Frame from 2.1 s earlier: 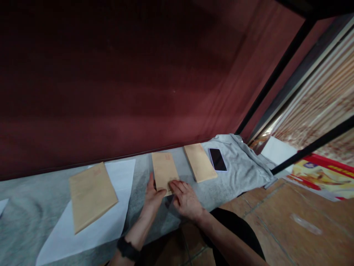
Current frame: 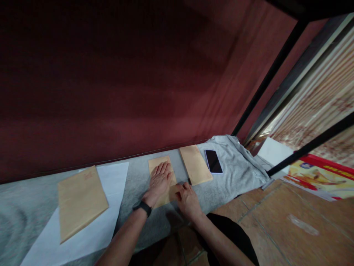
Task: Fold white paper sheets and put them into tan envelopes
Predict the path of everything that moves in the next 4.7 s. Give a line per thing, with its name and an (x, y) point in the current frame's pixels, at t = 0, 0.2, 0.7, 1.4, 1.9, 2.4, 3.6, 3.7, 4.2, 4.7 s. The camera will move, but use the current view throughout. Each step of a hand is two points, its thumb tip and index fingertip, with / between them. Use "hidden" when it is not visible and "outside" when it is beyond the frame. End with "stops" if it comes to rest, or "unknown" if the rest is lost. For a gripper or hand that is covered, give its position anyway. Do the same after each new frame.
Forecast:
tan envelope: (162, 180) (162, 179) (163, 181) (163, 180) (164, 167) (166, 177) stops
left hand: (169, 174)/(170, 165) (174, 178)/(174, 168) (170, 202)/(176, 191) (170, 198)/(176, 194) (157, 188)/(153, 193) (159, 198)/(160, 205) unknown
right hand: (179, 195)/(175, 191) (182, 192)/(176, 189) (182, 188)/(178, 188) (184, 184)/(178, 184) (171, 186)/(169, 191) (173, 193)/(177, 193) (166, 210)/(166, 191) (167, 210)/(167, 191) (171, 211)/(172, 192) (174, 211)/(179, 189)

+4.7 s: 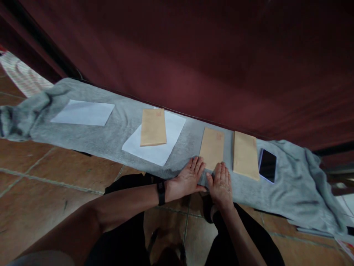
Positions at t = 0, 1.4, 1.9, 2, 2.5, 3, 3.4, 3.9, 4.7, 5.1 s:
tan envelope: (212, 149) (250, 154) (246, 155) stops
white paper sheet: (156, 149) (156, 149) (155, 148) (154, 149) (177, 139) (196, 153) (196, 151) stops
left hand: (206, 189)/(204, 165) (207, 162)/(208, 161) (175, 150)/(172, 146) (172, 150)/(171, 147) (184, 152)/(185, 150) (182, 152)/(186, 149) (175, 148)/(176, 143) (180, 180)/(192, 165) (188, 161)/(192, 150) (185, 156)/(182, 143)
right hand: (207, 176)/(219, 164) (248, 169)/(243, 172) (234, 172)/(227, 170) (228, 170)/(222, 168) (210, 159)/(203, 158) (208, 156)/(206, 155) (210, 155)/(211, 152) (215, 161)/(212, 154) (192, 162)/(195, 151) (202, 163)/(209, 153)

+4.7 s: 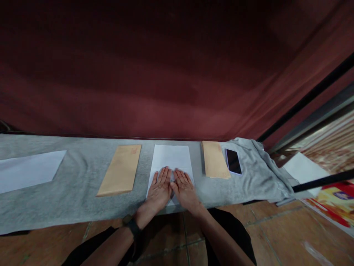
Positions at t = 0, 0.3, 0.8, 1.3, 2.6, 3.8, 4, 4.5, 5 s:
white paper sheet: (171, 171) (172, 171) (173, 171) (171, 171) (170, 164) (170, 163) stops
left hand: (168, 184)/(171, 171) (164, 181)/(158, 168) (169, 167)/(166, 158) (167, 160)/(167, 152) unknown
right hand: (172, 184)/(172, 172) (182, 181)/(186, 169) (184, 172)/(186, 163) (172, 159)/(173, 152) (190, 174)/(185, 170) (173, 167)/(171, 159) (171, 166)/(169, 157) (180, 163)/(184, 154) (176, 170)/(177, 158)

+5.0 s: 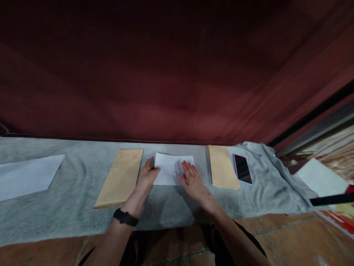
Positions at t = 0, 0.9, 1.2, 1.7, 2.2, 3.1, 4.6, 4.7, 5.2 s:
white paper sheet: (174, 169) (177, 176) (178, 166) (176, 175) (175, 178) (175, 177) (176, 179) stops
left hand: (161, 169)/(155, 159) (170, 171)/(169, 161) (170, 163)/(169, 164) (168, 169)/(166, 164) (164, 171)/(162, 166) (168, 177)/(164, 167) (168, 168)/(165, 159) (174, 169)/(172, 159) (172, 170)/(167, 160)
right hand: (180, 178)/(181, 164) (189, 169)/(187, 166) (188, 165)/(186, 164) (189, 171)/(188, 168) (191, 168)/(187, 164) (186, 168)/(189, 158) (188, 172)/(190, 163) (186, 171)/(187, 161) (185, 171)/(188, 161)

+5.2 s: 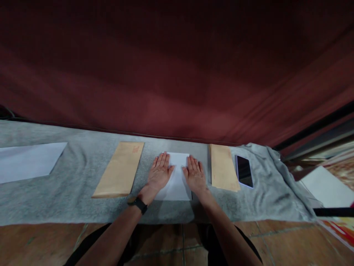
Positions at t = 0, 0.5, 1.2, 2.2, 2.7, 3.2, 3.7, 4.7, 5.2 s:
white paper sheet: (176, 175) (174, 173) (175, 174) (175, 165) stops
left hand: (172, 166)/(168, 156) (177, 192)/(180, 176) (162, 195)/(173, 185) (162, 169)/(162, 164) (163, 169)/(163, 156) (170, 171)/(172, 162) (174, 172)/(172, 161) (172, 179)/(176, 169) (168, 176)/(175, 173)
right hand: (184, 168)/(188, 158) (179, 190)/(179, 175) (197, 188)/(185, 177) (189, 172)/(187, 175) (191, 174)/(190, 176) (183, 171)/(181, 164) (179, 170)/(182, 160) (178, 182)/(180, 168) (179, 182)/(179, 169)

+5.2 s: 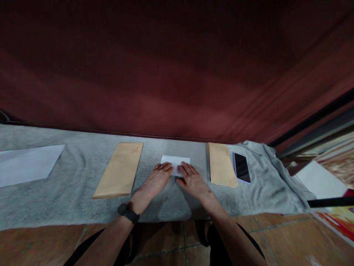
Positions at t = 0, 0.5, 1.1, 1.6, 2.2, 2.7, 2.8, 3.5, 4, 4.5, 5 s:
white paper sheet: (175, 166) (174, 167) (177, 170) (176, 168) (177, 170) (176, 170) (176, 170) (175, 169) (177, 170) (175, 160) (177, 176)
left hand: (168, 175)/(174, 172) (166, 161)/(166, 158) (164, 164)/(165, 157) (173, 175)/(176, 163) (170, 171)/(165, 160) (177, 183)/(177, 171) (176, 182)/(173, 168) (170, 178)/(167, 165) (167, 175)/(166, 162) (167, 164)/(162, 157) (171, 172)/(169, 170)
right hand: (179, 180)/(178, 168) (188, 162)/(188, 168) (190, 164)/(189, 158) (174, 173)/(174, 162) (183, 174)/(189, 163) (186, 174)/(190, 163) (186, 173)/(190, 163) (183, 170)/(182, 160) (186, 167)/(183, 162) (184, 164)/(187, 167) (187, 167)/(187, 167)

